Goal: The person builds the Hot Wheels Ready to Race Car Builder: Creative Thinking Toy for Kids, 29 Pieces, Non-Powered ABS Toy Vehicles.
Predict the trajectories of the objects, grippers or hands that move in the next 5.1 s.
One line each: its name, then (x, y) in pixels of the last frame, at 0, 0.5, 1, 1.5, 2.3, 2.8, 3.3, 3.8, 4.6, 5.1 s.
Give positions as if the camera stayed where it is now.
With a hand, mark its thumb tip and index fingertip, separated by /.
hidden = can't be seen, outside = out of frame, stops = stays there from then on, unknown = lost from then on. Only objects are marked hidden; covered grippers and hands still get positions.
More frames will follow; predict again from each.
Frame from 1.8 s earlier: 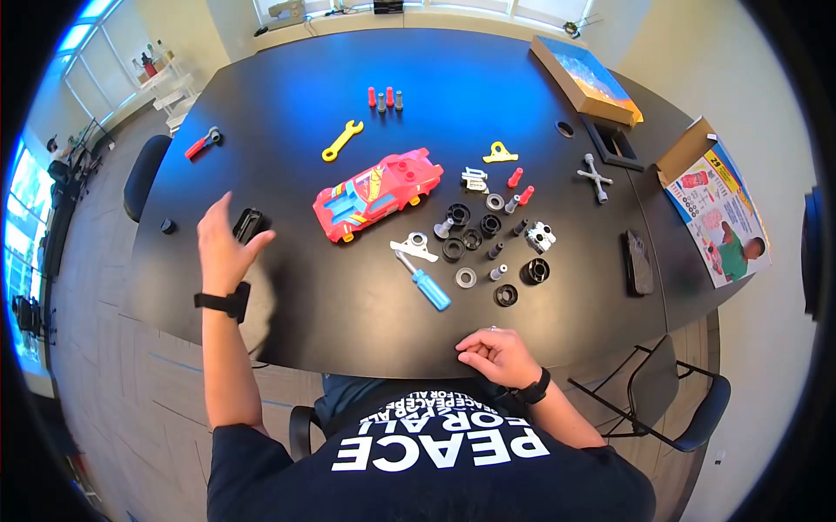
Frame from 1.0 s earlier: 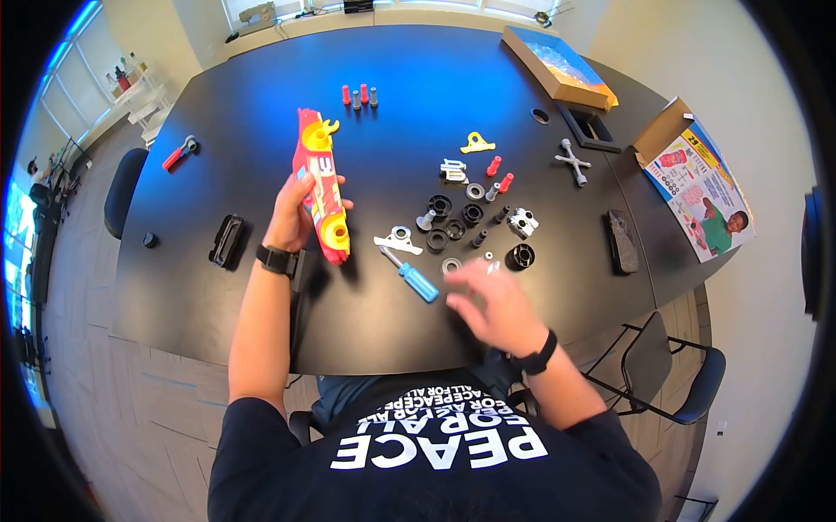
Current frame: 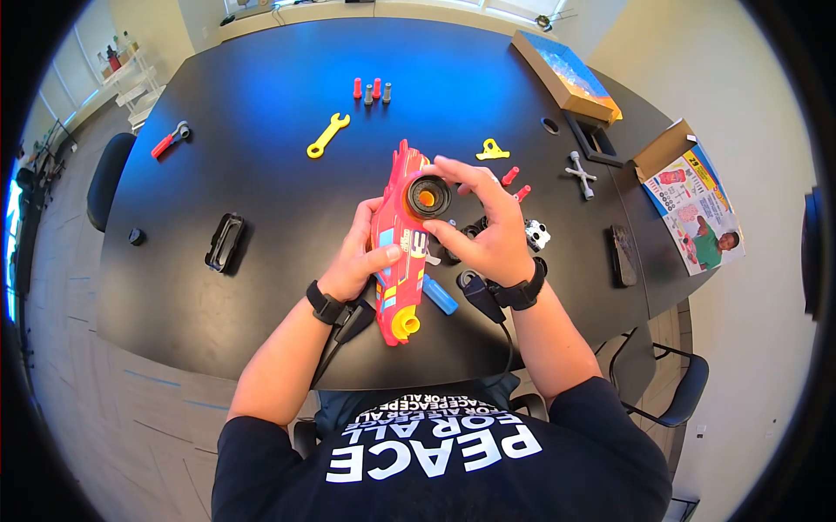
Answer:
red toy car body: (402, 245) (378, 219) (387, 226) (387, 225) (385, 223) (388, 224) (388, 224) (390, 226) (390, 225) (407, 210)
black toy tire: (427, 197) (380, 169) (392, 177) (391, 178) (394, 174) (395, 175) (397, 175) (402, 179) (401, 177) (417, 160)
black toy tire: (456, 250) (456, 250) (456, 250) (456, 250) (413, 292) (408, 295) (408, 296) (407, 299) (411, 297) (428, 279)
gray wheel rim: (470, 278) (470, 278) (470, 278) (470, 278) (469, 281) (468, 282) (463, 287) (422, 301) (418, 297) (434, 279)
left hand: (399, 242)/(394, 197) (364, 214)/(378, 189) (375, 218)/(385, 194) (376, 219)/(379, 190) (377, 213)/(371, 184) (377, 214)/(373, 184) (379, 215)/(375, 185) (386, 219)/(379, 184) (382, 216)/(380, 188) (420, 255)/(385, 177)
right hand: (430, 222)/(439, 158) (539, 254)/(543, 226) (531, 282)/(535, 253) (484, 278)/(494, 248) (416, 317)/(415, 280) (465, 292)/(463, 268) (465, 285)/(460, 271) (426, 294)/(425, 279) (411, 311)/(418, 279) (421, 290)/(438, 258)

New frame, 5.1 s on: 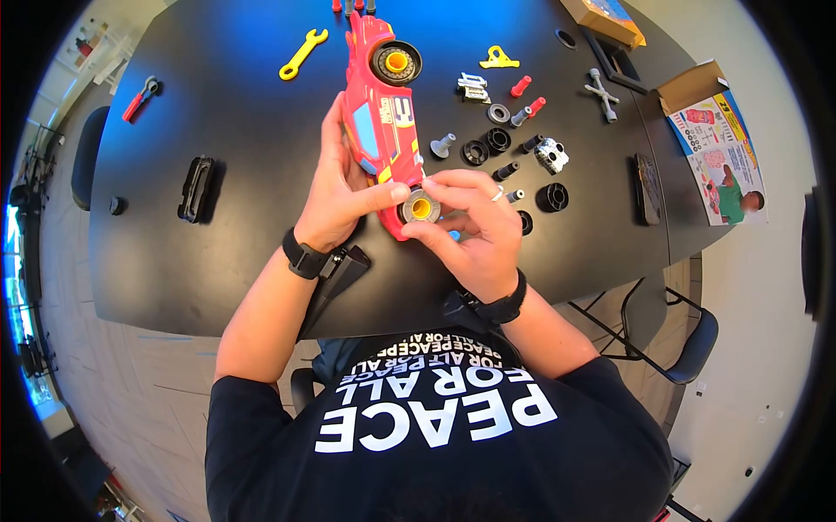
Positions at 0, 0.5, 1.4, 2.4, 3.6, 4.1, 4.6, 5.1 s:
red toy car body: (385, 124) (401, 121) (358, 105) (322, 123) (328, 118) (308, 111) (306, 106) (312, 100)
black toy tire: (396, 63) (419, 62) (355, 40) (308, 62) (334, 66) (300, 54) (314, 52) (336, 54)
black toy tire: (415, 209) (421, 205) (389, 190) (367, 205) (390, 201) (362, 179) (358, 177) (366, 182)
gray wheel rim: (421, 209) (427, 206) (390, 191) (368, 207) (392, 203) (364, 180) (362, 177) (369, 182)
gray toy bolt: (515, 196) (515, 196) (515, 196) (430, 231) (401, 210) (367, 182) (367, 178) (374, 182)
blue toy screwdriver: (426, 215) (426, 215) (426, 215) (426, 215) hidden (429, 215) (448, 196) (444, 204)
left hand: (402, 179)/(358, 88) (417, 207)/(361, 89) (365, 197)/(333, 78) (351, 141)/(318, 88) (383, 146)/(286, 84) (344, 122)/(278, 92) (350, 120)/(267, 88) (365, 128)/(268, 83)
right hand: (406, 223)/(425, 183) (417, 221)/(431, 176) (510, 184)/(531, 167) (414, 255)/(426, 263) (396, 224)/(403, 179) (430, 244)/(444, 211) (480, 209)/(478, 186) (443, 211)/(462, 173)

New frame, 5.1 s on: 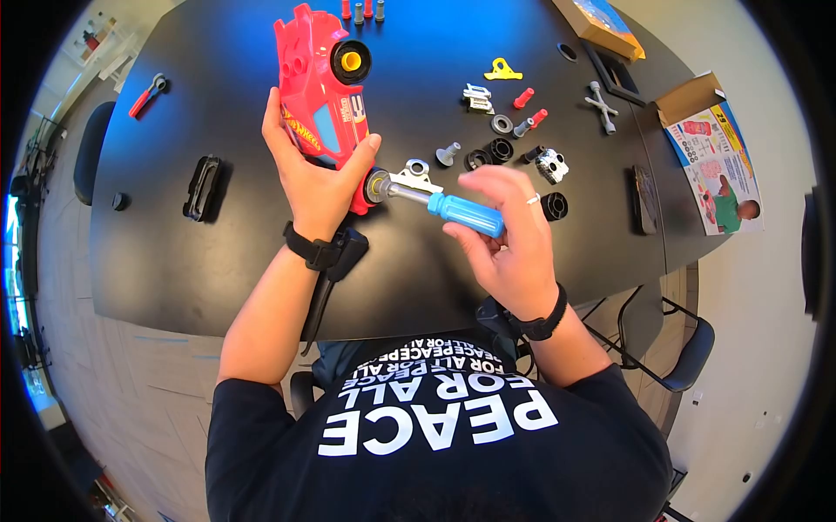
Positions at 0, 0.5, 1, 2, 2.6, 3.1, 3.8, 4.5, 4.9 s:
red toy car body: (325, 104) (330, 105) (334, 106) (339, 106) (341, 104) (339, 136) (352, 142) (369, 167) (375, 174)
black toy tire: (350, 61) (361, 64) (367, 65) (376, 70) (378, 70) (333, 82) (345, 90) (374, 127) (385, 142)
black toy tire: (374, 187) (376, 188) (378, 190) (382, 194) (382, 195) (377, 219) (396, 224) (405, 253) (412, 262)
gray wheel rim: (378, 187) (380, 188) (381, 190) (385, 194) (385, 196) (378, 221) (398, 227) (408, 257) (414, 266)
gray toy bolt: (383, 187) (384, 189) (385, 191) (389, 195) (389, 195) (379, 223) (400, 229) (411, 260) (416, 269)
blue toy screwdriver: (451, 209) (449, 212) (447, 214) (442, 219) (440, 222) (553, 176) (472, 188) (522, 191) (481, 157)
black wheel rim: (477, 161) (477, 161) (477, 161) (477, 161) (477, 161) (477, 161) (465, 174) (451, 191) (416, 156)
left hand: (376, 134)/(283, 86) (379, 137)/(283, 84) (381, 137)/(287, 82) (389, 144)/(290, 84) (390, 145)/(293, 82) (325, 122)/(333, 102) (324, 128)/(343, 97) (353, 138)/(354, 101) (368, 158)/(352, 102)
right hand: (450, 216)/(469, 180) (444, 218)/(465, 180) (441, 223)/(458, 185) (442, 221)/(458, 180) (434, 236)/(441, 207) (516, 165)/(540, 183) (462, 201)/(470, 170) (461, 193)/(462, 165) (436, 152)/(427, 125)

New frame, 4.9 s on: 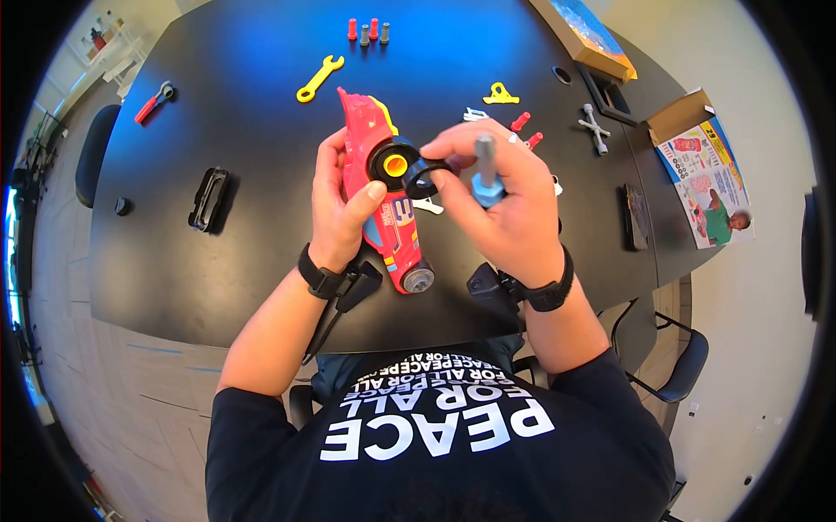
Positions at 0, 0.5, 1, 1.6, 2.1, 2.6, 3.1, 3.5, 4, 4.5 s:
red toy car body: (383, 193) (387, 195) (389, 195) (386, 196) (381, 188) (384, 191) (388, 192) (385, 187) (368, 169) (377, 167)
black toy tire: (393, 163) (394, 163) (399, 160) (396, 158) (391, 146) (396, 152) (408, 160) (413, 155) (410, 146) (427, 158)
black toy tire: (417, 277) (416, 282) (419, 280) (416, 282) (418, 271) (419, 274) (421, 281) (423, 273) (407, 253) (404, 249)
gray wheel rim: (418, 281) (417, 285) (420, 283) (417, 286) (419, 273) (421, 277) (423, 283) (426, 275) (410, 254) (407, 250)
gray toy bolt: (421, 283) (420, 287) (423, 285) (419, 288) (421, 275) (423, 280) (425, 286) (428, 277) (412, 256) (408, 252)
blue toy screwdriver: (487, 180) (447, 170) (449, 162) (448, 171) (562, 203) (524, 203) (504, 180) (486, 175) (505, 194) (506, 188)
black wheel rim: (425, 177) (400, 166) (403, 162) (399, 159) (393, 148) (396, 152) (409, 160) (416, 156) (414, 146) (429, 158)
black toy bolt: (507, 199) (507, 199) (507, 199) (507, 199) (507, 199) (499, 193) (430, 172) (430, 160) (426, 149) (439, 162)
left hand: (379, 178)/(361, 123) (380, 174)/(367, 130) (386, 174)/(368, 130) (383, 170)/(369, 130) (377, 162)/(362, 131) (383, 165)/(366, 129) (396, 180)/(368, 127) (404, 183)/(359, 122) (395, 167)/(328, 111) (411, 183)/(334, 112)
right hand: (443, 174)/(436, 149) (421, 162)/(407, 134) (421, 155)/(417, 131) (405, 172)/(401, 135) (532, 193)/(538, 173) (494, 202)/(494, 171) (458, 164)/(440, 152) (434, 167)/(453, 159) (496, 207)/(492, 164) (499, 196)/(508, 162)

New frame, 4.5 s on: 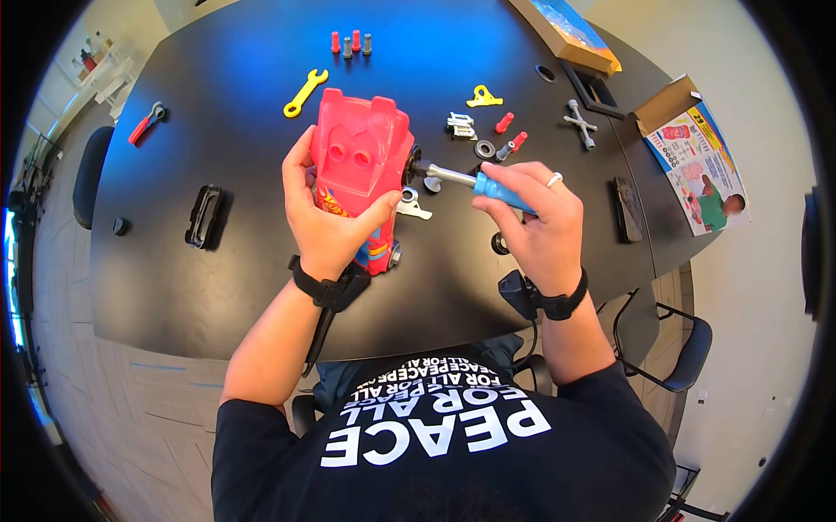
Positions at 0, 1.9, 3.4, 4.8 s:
red toy car body: (362, 176) hidden (345, 202) (413, 132)
black toy tire: (410, 164) hidden (320, 165) hidden
black toy tire: (393, 254) hidden (404, 286) hidden
gray wheel rim: (396, 256) hidden (406, 291) hidden
gray toy bolt: (397, 257) hidden (407, 295) hidden
blue toy screwdriver: (489, 188) (483, 206) (454, 247) (593, 188)
black wheel rim: (413, 164) hidden (318, 166) hidden
black toy bolt: (419, 167) hidden (315, 168) hidden
right hand: (483, 197)/(489, 163) (476, 203)/(475, 177) (430, 235)/(429, 240) (558, 187)/(575, 165)

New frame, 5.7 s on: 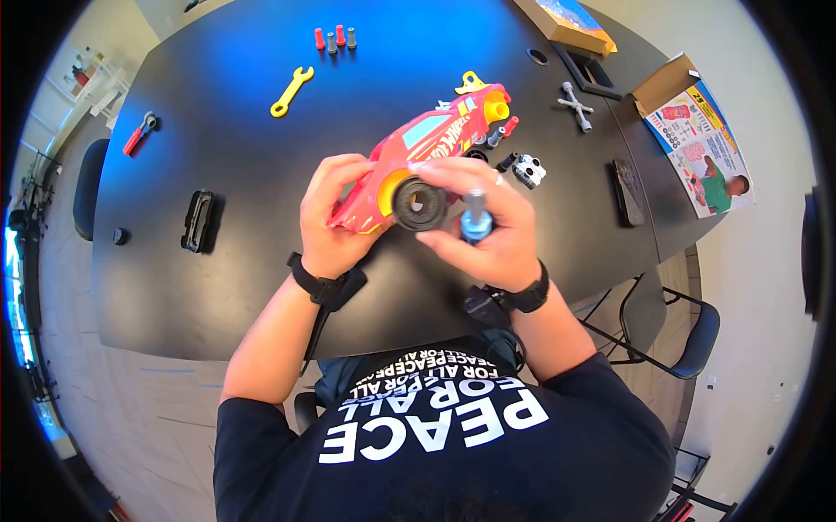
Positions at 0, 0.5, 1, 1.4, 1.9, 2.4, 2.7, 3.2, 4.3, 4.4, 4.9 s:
red toy car body: (421, 150) (412, 146) (401, 154) (370, 149) (338, 170) (363, 188) (365, 187) (368, 189) (358, 185) (360, 185) (330, 156)
blue toy screwdriver: (475, 218) (468, 208) (506, 233) (497, 214) (479, 171) (510, 168) (495, 175) (483, 183) (519, 185) (524, 180) (480, 191)
black toy tire: (419, 204) (397, 188) (362, 193) (321, 190) (291, 211) (315, 226) (320, 224) (323, 226) (313, 221) (315, 223) (289, 203)
black toy tire: (475, 155) (475, 155) (475, 155) (475, 155) (472, 156) (466, 157) (453, 164) (457, 165) (436, 163) (438, 164) (404, 119)
black wheel rim: hidden hidden (493, 234) (488, 221) (487, 217) (485, 211) hidden hidden (493, 193) (490, 184) (467, 208)
left hand: (403, 208)/(374, 161) (394, 200)/(365, 157) (360, 197)/(344, 155) (325, 201)/(312, 155) (310, 222)/(285, 173) (325, 224)/(309, 182) (326, 221)/(310, 182) (331, 225)/(314, 183) (323, 220)/(303, 178) (325, 221)/(306, 179) (305, 208)/(280, 169)
right hand: (430, 232)/(428, 170) (422, 214)/(435, 166) (490, 248)/(493, 214) (486, 226)/(489, 201) (470, 183)/(467, 156) (455, 187)/(464, 142) (446, 190)/(460, 158) (448, 190)/(458, 163) (491, 188)/(484, 176) (489, 180)/(484, 166) (470, 199)/(471, 188)

